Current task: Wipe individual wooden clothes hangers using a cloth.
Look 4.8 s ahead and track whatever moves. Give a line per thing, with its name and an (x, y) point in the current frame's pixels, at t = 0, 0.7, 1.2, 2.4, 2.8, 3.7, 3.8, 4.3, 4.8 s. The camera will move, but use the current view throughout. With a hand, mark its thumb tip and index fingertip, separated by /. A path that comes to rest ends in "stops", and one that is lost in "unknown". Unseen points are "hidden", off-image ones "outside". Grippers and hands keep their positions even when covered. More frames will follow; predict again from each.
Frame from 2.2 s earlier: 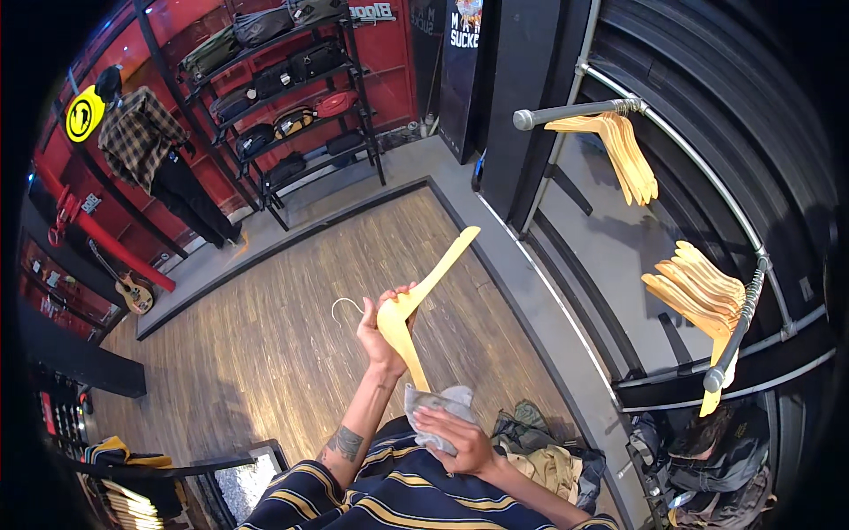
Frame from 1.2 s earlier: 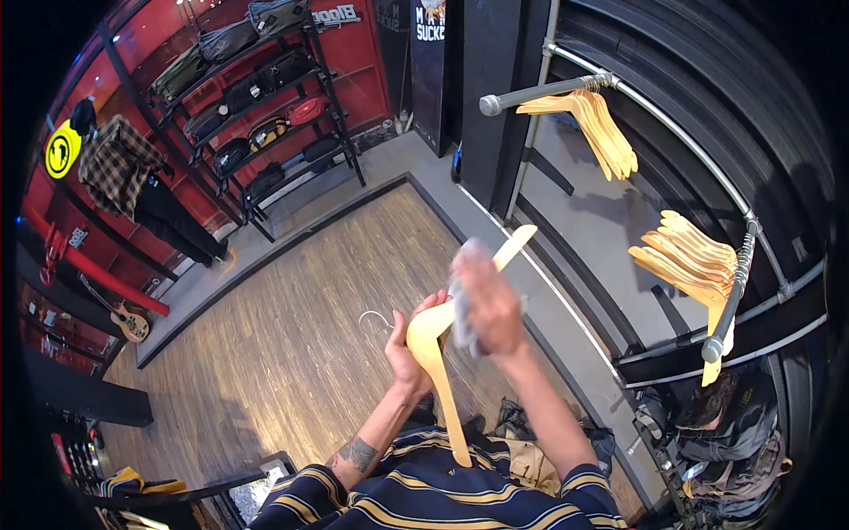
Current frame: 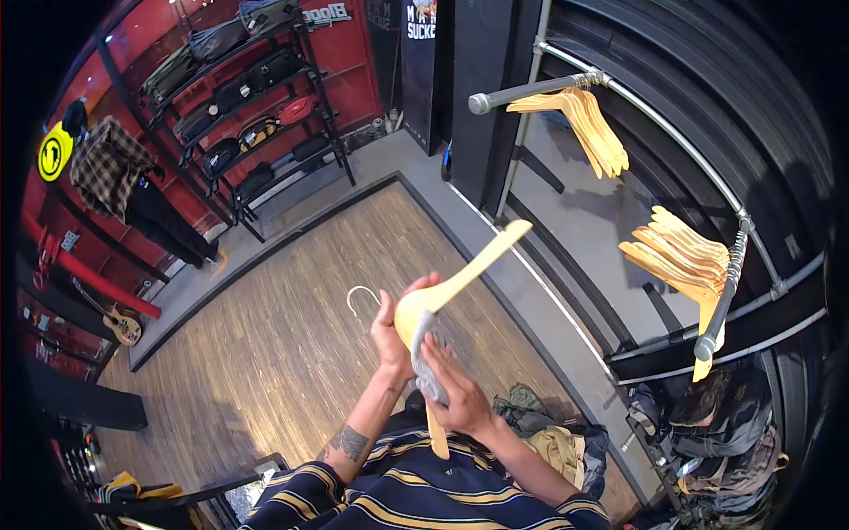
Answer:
wooden clothes hanger: (413, 311) (412, 327) (380, 310) (409, 325) (423, 328) (407, 322) (413, 313) (354, 289) (376, 291)
gray cloth: (427, 358) (500, 279) (414, 398) (552, 308) (461, 322) (484, 278) (464, 294) (416, 395) (406, 351)
left hand: (377, 289)/(425, 278) (381, 301)/(429, 293) (346, 294)/(381, 285) (391, 313)/(418, 316) (414, 316)/(429, 313) (388, 307)/(426, 292) (388, 302)/(425, 286) (330, 282)/(352, 266) (352, 282)/(373, 266)
right hand: (427, 393)/(424, 349) (501, 293)/(505, 251) (436, 409)/(413, 374) (552, 335)/(566, 300) (452, 350)/(452, 316) (488, 299)/(493, 264) (452, 321)/(452, 286) (428, 415)/(413, 384) (413, 377)/(401, 343)

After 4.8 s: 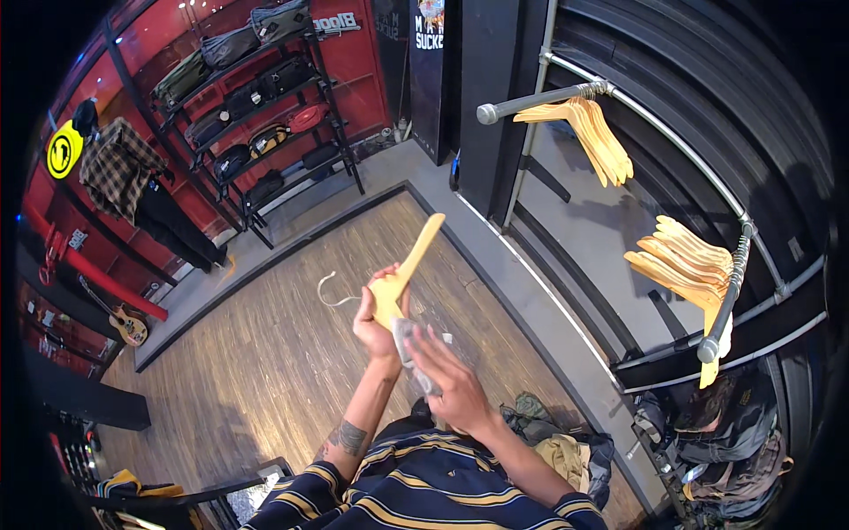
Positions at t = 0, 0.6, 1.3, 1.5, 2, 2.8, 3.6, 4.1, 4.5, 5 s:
wooden clothes hanger: (387, 295) (356, 286) (372, 296) (417, 328) (423, 322) (401, 336) (410, 313) (520, 352) (553, 374) (531, 322)
gray cloth: (415, 354) (410, 367) (404, 365) (423, 315) (497, 274) (536, 251) (445, 386) (478, 380) (613, 289) (488, 324)
left hand: (363, 286)/(385, 272) (335, 283)/(357, 266) (353, 292)/(374, 276) (401, 306)/(430, 289) (410, 310)/(439, 290) (392, 319)/(432, 296) (371, 296)/(391, 284) (464, 332)/(487, 321) (490, 344)/(511, 334) (471, 308)/(485, 293)
right hand: (422, 380)/(411, 346) (414, 403)/(405, 365) (413, 389)/(407, 357) (425, 337)/(430, 299) (478, 290)/(483, 258) (540, 253)/(546, 229) (450, 412)/(435, 390) (499, 390)/(488, 371) (625, 286)/(634, 263) (502, 341)/(502, 309)

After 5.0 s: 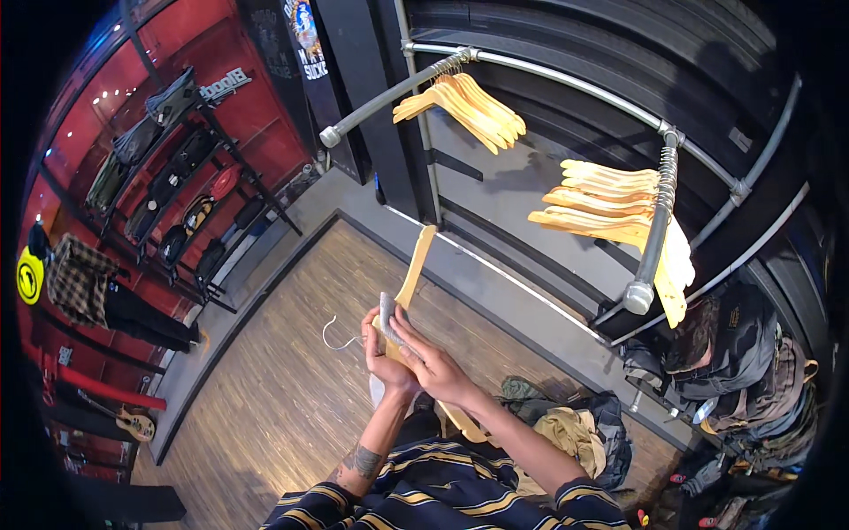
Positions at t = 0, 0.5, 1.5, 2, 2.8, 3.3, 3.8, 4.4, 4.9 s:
wooden clothes hanger: (391, 331) (333, 277) (581, 344) (629, 304) (646, 245) stops
wooden clothes hanger: (435, 97) (435, 97) (435, 97) (435, 97) (435, 97) (435, 97) (436, 99) (409, 168) (430, 215)
gray cloth: (385, 338) (414, 373) (533, 433) (605, 391) (605, 388) (501, 351) (476, 322) (478, 296) (436, 201)
left hand: (367, 326)/(378, 307) (343, 280)/(349, 272) (467, 306)/(469, 294) (509, 284)/(505, 271) (515, 241)/(498, 240) (458, 190)/(454, 196) (462, 112)/(453, 127) (413, 190)/(421, 197) (427, 248)/(439, 259)
right hand: (405, 350)/(394, 319) (406, 381)/(412, 355) (575, 426)/(577, 425) (630, 380)/(635, 380) (636, 353)/(639, 368) (519, 320)/(524, 340) (490, 297)/(496, 317) (497, 281)/(504, 279) (442, 210)/(451, 194)

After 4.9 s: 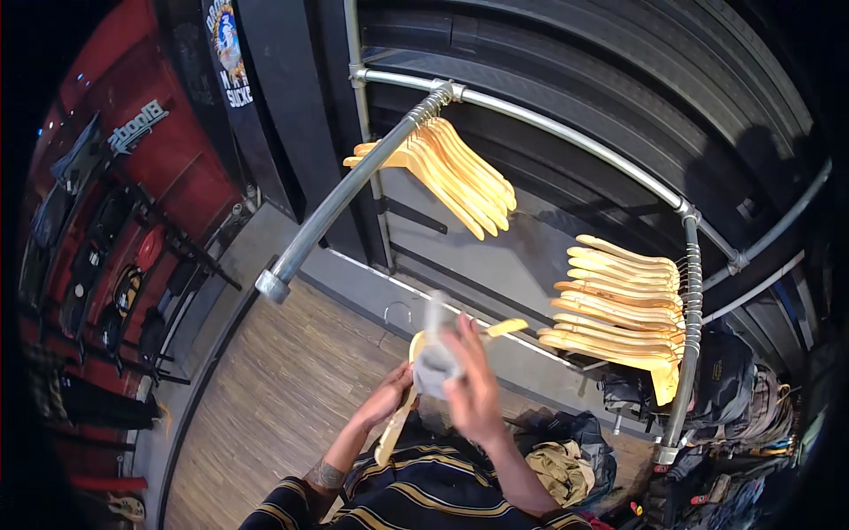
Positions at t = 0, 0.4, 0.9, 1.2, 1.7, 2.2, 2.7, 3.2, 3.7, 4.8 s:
wooden clothes hanger: (419, 347) (392, 360) (362, 369) (358, 374) (366, 374) (371, 372) (405, 392) (395, 395) (396, 392) (397, 382)
gray cloth: (435, 351) (453, 356) (457, 381) (436, 397) (451, 387) (438, 396) (410, 364) (453, 401) (470, 400) (436, 360)
left hand: (412, 367)/(425, 372) (382, 375)/(405, 381) (360, 384)/(380, 380) (357, 389)/(378, 385) (364, 390)/(385, 384) (370, 388)/(388, 382) (394, 408)/(400, 406) (381, 404)/(390, 416) (378, 399)/(387, 409) (396, 390)/(407, 380)
right hand: (448, 369)/(452, 336) (455, 362)/(456, 338) (500, 347)/(483, 338) (487, 363)/(455, 360) (452, 388)/(460, 383) (465, 384)/(463, 385) (403, 408)/(408, 352) (450, 397)/(466, 384) (465, 391)/(481, 383) (389, 380)/(380, 362)

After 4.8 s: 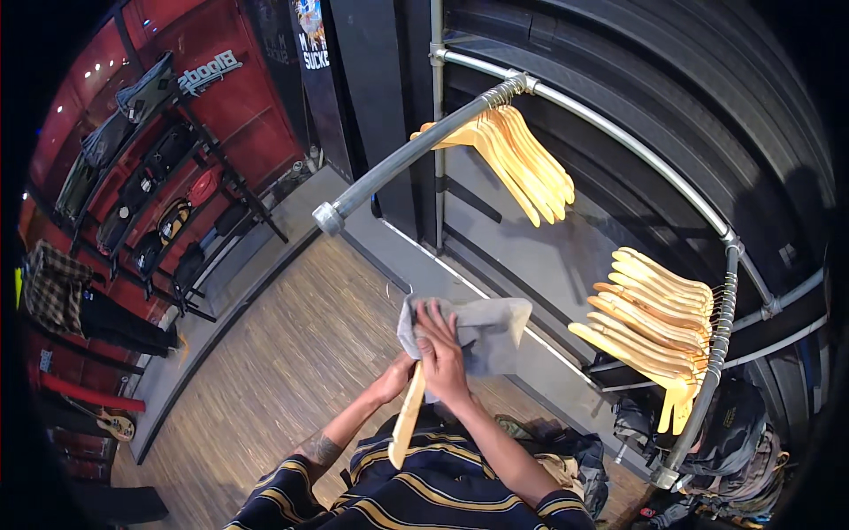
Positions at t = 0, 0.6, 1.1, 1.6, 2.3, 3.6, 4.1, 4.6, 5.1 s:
wooden clothes hanger: (424, 344) (390, 300) (398, 301) (373, 286) (427, 325) (424, 334) (397, 335) (389, 349) (431, 341)
gray cloth: (467, 331) (391, 408) (391, 405) (412, 417) (453, 298) (466, 325) (523, 324) (421, 421) (420, 328)
left hand: (421, 357)/(434, 350) (380, 312)/(402, 318) (387, 316)/(410, 323) (369, 307)/(395, 309) (415, 338)/(435, 337) (413, 362)/(417, 366) (389, 356)/(398, 359) (381, 338)/(403, 340) (420, 352)/(433, 339)
right hand: (417, 340)/(412, 322) (393, 427)/(386, 408) (396, 395)/(397, 365) (423, 396)/(425, 395) (421, 333)/(414, 305) (476, 320)/(492, 291) (548, 301)/(531, 305) (440, 411)/(441, 409) (420, 355)/(418, 317)

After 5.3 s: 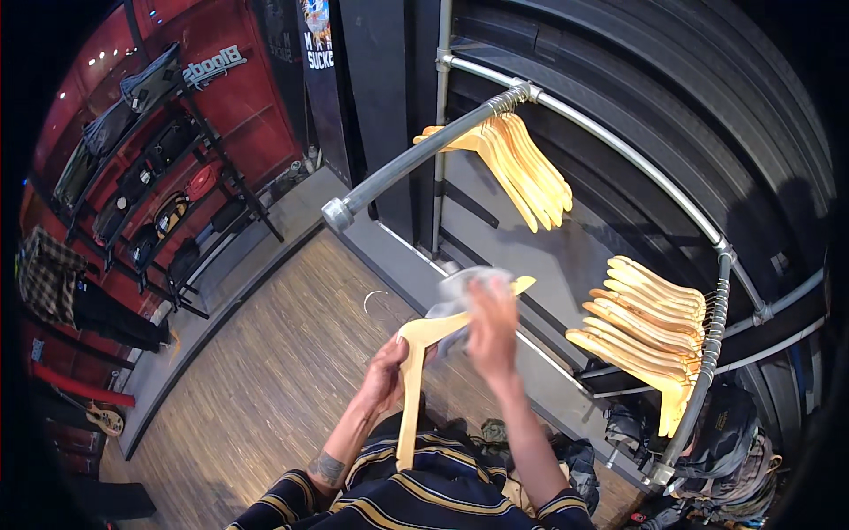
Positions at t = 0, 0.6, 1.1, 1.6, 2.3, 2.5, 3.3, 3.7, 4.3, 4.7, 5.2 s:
wooden clothes hanger: (414, 335) (394, 314) (367, 303) (420, 310) (373, 352) (349, 367) (460, 480) (608, 475) (620, 374) (647, 347) (664, 387)
gray cloth: (467, 298) (414, 313) (421, 397) (442, 279) (440, 375) (407, 438) outside outside (625, 480) (618, 467) (507, 474)
left hand: (406, 338)/(426, 326) (387, 319)/(400, 305) (360, 305)/(368, 295) (413, 320)/(421, 301) (379, 364)/(368, 335) (350, 375)/(339, 358) (442, 508)/(440, 486) (500, 503)/(510, 490) (542, 396)/(544, 383) (567, 338)/(564, 322) (470, 378)/(470, 367)
right hand: (476, 315)/(474, 287) (409, 343)/(402, 321) (440, 417)/(428, 396) (443, 313)/(447, 282) (420, 391)/(412, 378) (422, 437)/(412, 423) outside outside/(603, 522) (662, 456)/(667, 445) (662, 425)/(657, 428) (545, 444)/(537, 454)

